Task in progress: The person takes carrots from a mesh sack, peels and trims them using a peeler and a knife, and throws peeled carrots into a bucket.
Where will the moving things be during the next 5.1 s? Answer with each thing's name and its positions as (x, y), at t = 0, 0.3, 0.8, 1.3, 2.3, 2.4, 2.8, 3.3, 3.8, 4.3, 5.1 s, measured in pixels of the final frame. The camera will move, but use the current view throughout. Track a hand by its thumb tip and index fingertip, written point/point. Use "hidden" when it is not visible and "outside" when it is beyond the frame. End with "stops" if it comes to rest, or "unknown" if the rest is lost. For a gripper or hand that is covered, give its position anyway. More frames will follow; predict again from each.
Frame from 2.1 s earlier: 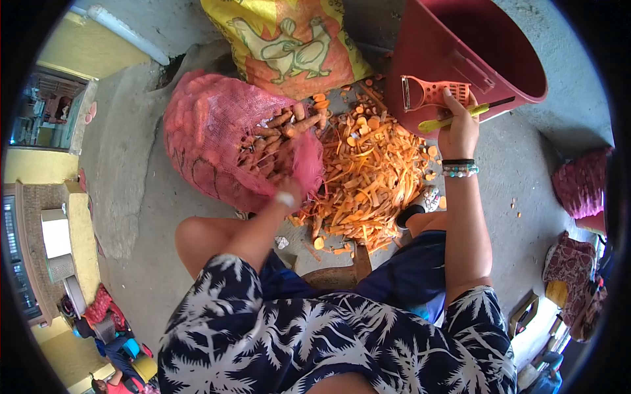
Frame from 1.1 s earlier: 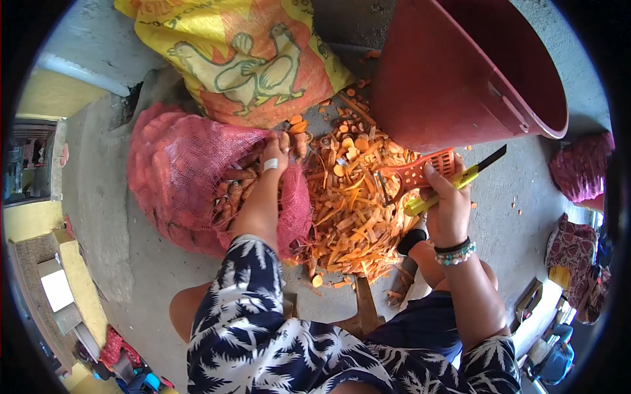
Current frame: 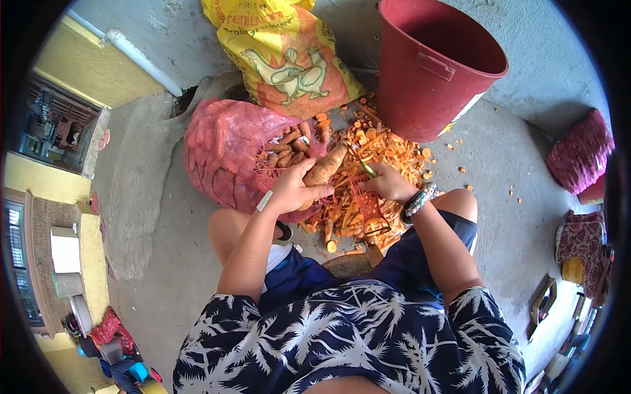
orange plastic peeler: (368, 205) (364, 192) (378, 200) (334, 188) (339, 183) (338, 177) (341, 163) (332, 136) (332, 141) (331, 144) (378, 103)
knife with yellow-green handle: (367, 168) (363, 160) (366, 175) (349, 162) (348, 156) (350, 156) (362, 148) (365, 123) (361, 126) (360, 127) (405, 100)
long tapered carrot: (322, 171) (328, 168) (316, 146) (309, 142) (313, 144) (317, 146) (305, 139) (313, 142) (317, 144) (318, 146) (327, 154)
left hand: (333, 191)/(323, 162) (332, 181)/(334, 164) (315, 162)/(325, 147) (304, 135)/(304, 131) (307, 140)/(304, 135) (307, 143)/(304, 137) (280, 130)/(293, 121) (298, 130)/(318, 130) (304, 133)/(323, 131) (305, 133)/(324, 134) (316, 142)/(332, 147)
right hand: (363, 188)/(357, 177) (360, 176)/(353, 166) (368, 181)/(373, 183) (338, 173)/(333, 167) (335, 168)/(330, 163) (341, 166)/(341, 162) (346, 156)/(353, 150) (335, 132)/(345, 116) (337, 136)/(344, 118) (334, 135)/(343, 120) (379, 98)/(388, 93)

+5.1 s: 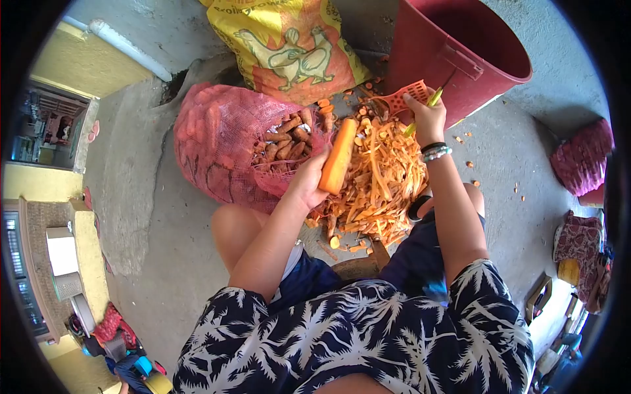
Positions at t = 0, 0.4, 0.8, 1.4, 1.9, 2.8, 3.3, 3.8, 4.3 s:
orange plastic peeler: (399, 100) (387, 101) (358, 127) (388, 99) (357, 142) (402, 99) (361, 124) (354, 143) (362, 136)
knife with yellow-green handle: (432, 100) (420, 98) (393, 116) (421, 99) (399, 135) (434, 100) (396, 112) (392, 131) (399, 126)
long tapered carrot: (338, 157) (342, 157) (337, 149) (346, 156) (323, 145) (346, 155) (344, 150) (334, 143) (341, 153)
left hand: (328, 147)/(346, 151) (327, 145)/(347, 148) (323, 141)/(341, 141) (327, 145)/(347, 148) (311, 137)/(331, 135) (331, 143)/(345, 152) (320, 139)/(341, 144) (321, 136)/(339, 135) (329, 139)/(344, 143)
right hand: (403, 95)/(411, 90) (394, 96)/(402, 84) (362, 123)/(372, 106) (393, 95)/(402, 84) (363, 136)/(375, 119) (404, 93)/(416, 82) (368, 121)/(376, 105) (360, 137)/(369, 122) (368, 125)/(379, 108)

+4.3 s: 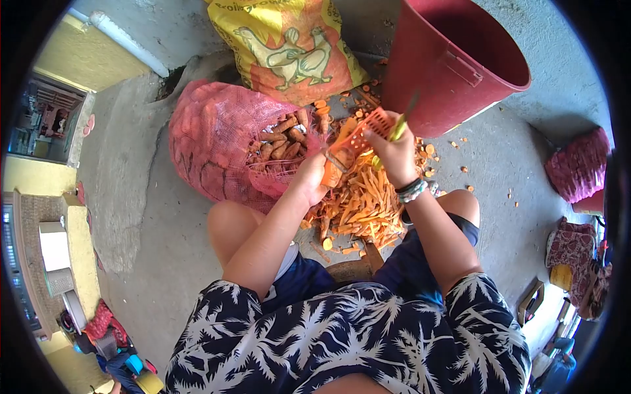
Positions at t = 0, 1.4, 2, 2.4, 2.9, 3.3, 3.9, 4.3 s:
orange plastic peeler: (360, 139) (399, 108) (382, 116) (414, 99) (411, 101) (408, 105) (351, 152) (387, 106)
knife with yellow-green handle: (397, 130) (436, 112) (418, 118) (444, 111) (445, 112) (443, 111) (384, 133) (425, 105)
long tapered carrot: (338, 155) (335, 153) (341, 152) (338, 152) (339, 155) (320, 146) (327, 139) (326, 152)
left hand: (326, 141)/(342, 145) (327, 148)/(337, 156) (338, 174)/(328, 148) (334, 178)/(326, 159) (336, 178)/(342, 168) (310, 141)/(330, 145) (302, 139)/(321, 125) (335, 166)/(333, 146)
right hand: (367, 128)/(378, 111) (408, 102)/(419, 95) (390, 111)/(403, 98) (424, 92)/(438, 86) (420, 98)/(432, 93) (417, 100)/(428, 94) (364, 136)/(364, 134) (398, 106)/(402, 100)

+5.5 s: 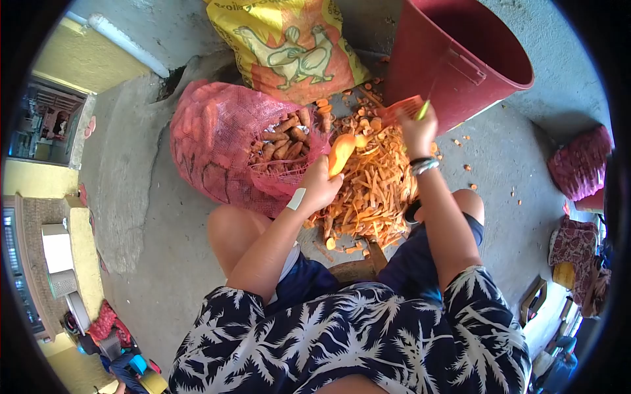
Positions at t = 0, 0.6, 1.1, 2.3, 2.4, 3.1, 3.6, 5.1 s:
orange plastic peeler: (398, 111) (393, 108) (398, 108) (393, 108) (397, 105) (402, 99) (395, 103) (395, 103)
knife with yellow-green handle: (424, 108) (429, 111) (421, 123) (423, 119) (425, 119) (425, 113) (419, 103) (428, 108)
long tapered carrot: (339, 158) (341, 153) (333, 141) (333, 158) (334, 135) (368, 152) (351, 152) (342, 147)
left hand: (339, 175)/(331, 167) (343, 172)/(345, 158) (343, 164)/(345, 149) (330, 154)/(320, 133) (315, 137)/(314, 128) (374, 189)/(371, 168) (351, 179)/(348, 168) (345, 175)/(346, 165)
right hand: (399, 111)/(409, 106) (401, 103)/(410, 97) (407, 108)/(410, 111) (403, 106)/(404, 109) (406, 107)/(407, 109) (411, 101)/(410, 101) (396, 101)/(411, 94) (397, 101)/(411, 100)

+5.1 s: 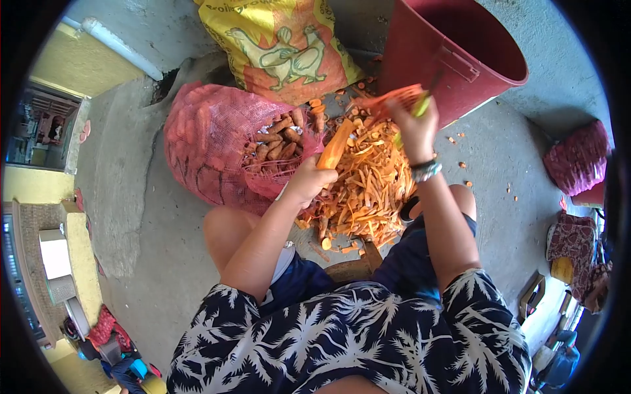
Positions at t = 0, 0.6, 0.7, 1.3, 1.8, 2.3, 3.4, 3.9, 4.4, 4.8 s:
orange plastic peeler: (386, 102) (370, 116) (346, 140) (425, 91) (363, 118) (417, 117) (375, 101) (380, 104) (385, 103) (366, 156)
knife with yellow-green handle: (420, 106) (406, 113) (379, 121) (453, 101) (392, 108) (418, 92) (383, 86) (390, 91) (395, 86) (378, 126)
thick carrot: hidden hidden hidden hidden hidden hidden hidden hidden (289, 117) (307, 125)
left hand: (337, 175)/(338, 165) (338, 182)/(341, 153) (339, 178)/(339, 150) (337, 184)/(338, 164) (335, 180)/(324, 165) (312, 205)/(304, 195) (275, 176)/(269, 173) (279, 189)/(267, 182) (293, 125)/(276, 115) (318, 154)/(300, 126)
right hand: (388, 100)/(403, 99) (377, 111)/(384, 107) (352, 128)/(360, 115) (426, 89)/(437, 91) (369, 113)/(382, 103) (423, 107)/(429, 101) (378, 100)/(386, 88) (386, 104)/(391, 93) (389, 102)/(397, 89) (367, 148)/(370, 125)

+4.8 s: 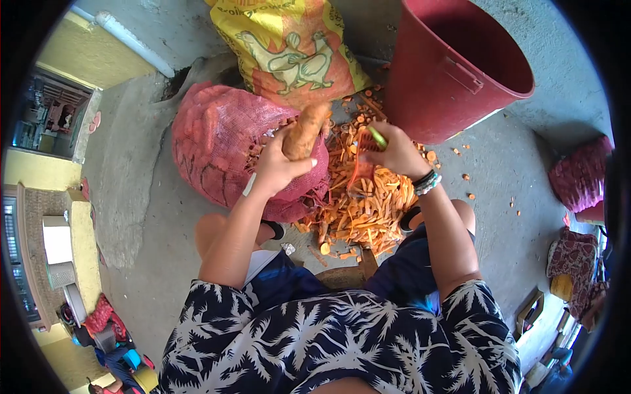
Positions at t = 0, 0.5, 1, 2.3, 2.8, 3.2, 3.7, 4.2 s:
orange plastic peeler: (362, 165) (365, 181) (358, 184) (326, 194) (333, 197) (336, 184) (343, 161) (352, 134)
knife with yellow-green handle: (376, 136) (369, 150) (367, 153) (351, 165) (351, 168) (345, 163) (349, 153) (384, 129)
thick carrot: (306, 132) (325, 154) (332, 164) (311, 138) (317, 148) (313, 148) (343, 175) (278, 153)
left hand: (314, 161)/(300, 133) (323, 180)/(315, 148) (328, 195)/(328, 173) (298, 131)/(304, 124) (316, 147)/(314, 142) (294, 143)/(301, 141) (326, 165)/(331, 167) (255, 139)/(282, 132)
right hand: (363, 158)/(368, 134) (365, 171)/(365, 148) (355, 169)/(354, 148) (328, 186)/(330, 173) (328, 193)/(328, 177) (330, 187)/(335, 171) (337, 180)/(336, 164) (356, 130)/(365, 118)

